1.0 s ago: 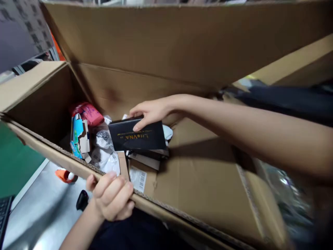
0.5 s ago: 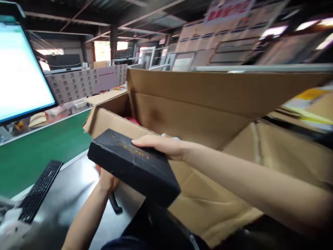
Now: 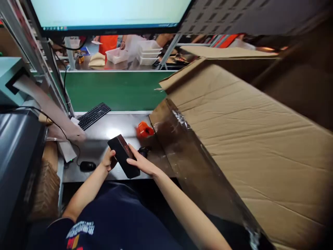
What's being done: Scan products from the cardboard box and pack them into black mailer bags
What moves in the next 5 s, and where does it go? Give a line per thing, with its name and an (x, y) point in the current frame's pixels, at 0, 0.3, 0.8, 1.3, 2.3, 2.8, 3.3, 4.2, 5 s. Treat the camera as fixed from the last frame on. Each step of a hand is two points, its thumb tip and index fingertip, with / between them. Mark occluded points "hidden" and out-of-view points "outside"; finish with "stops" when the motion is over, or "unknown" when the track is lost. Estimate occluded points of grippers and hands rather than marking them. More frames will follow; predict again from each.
black box lid with gold lettering: (125, 155) (120, 158) (124, 152) (123, 149) (131, 143) stops
black box tray with device: hidden hidden (118, 154) (112, 149) stops
white barcode slip: hidden hidden hidden (112, 151) (124, 150) (132, 157) (140, 163) (126, 150) (113, 143)
left hand: (116, 151)/(121, 144) (110, 158)/(114, 150) (114, 153)/(115, 150) (102, 146)/(107, 148) (100, 153)/(101, 152) (105, 158)/(104, 152) (109, 159)/(106, 146) (123, 147)/(120, 147) (106, 142)/(106, 142)
right hand: (123, 161)/(123, 144) (118, 163)/(124, 146) (122, 159)/(126, 148) (123, 157)/(127, 146) (130, 149)/(131, 151) (135, 155)/(138, 156) (141, 155)/(143, 157) (133, 147)/(131, 142) (116, 146)/(115, 142)

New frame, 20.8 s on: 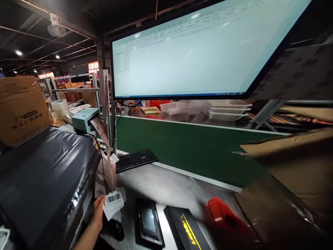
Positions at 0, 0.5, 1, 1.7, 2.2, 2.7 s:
white barcode slip: (114, 202) (105, 210) (117, 215) (129, 210) (144, 213) (146, 218)
black handheld barcode scanner: hidden hidden (121, 142) (178, 174) outside outside
left hand: (106, 197)/(106, 197) (96, 205)/(96, 204) (106, 210)/(106, 210) (123, 207)/(118, 205) (142, 223)/(136, 201) (147, 227)/(145, 208)

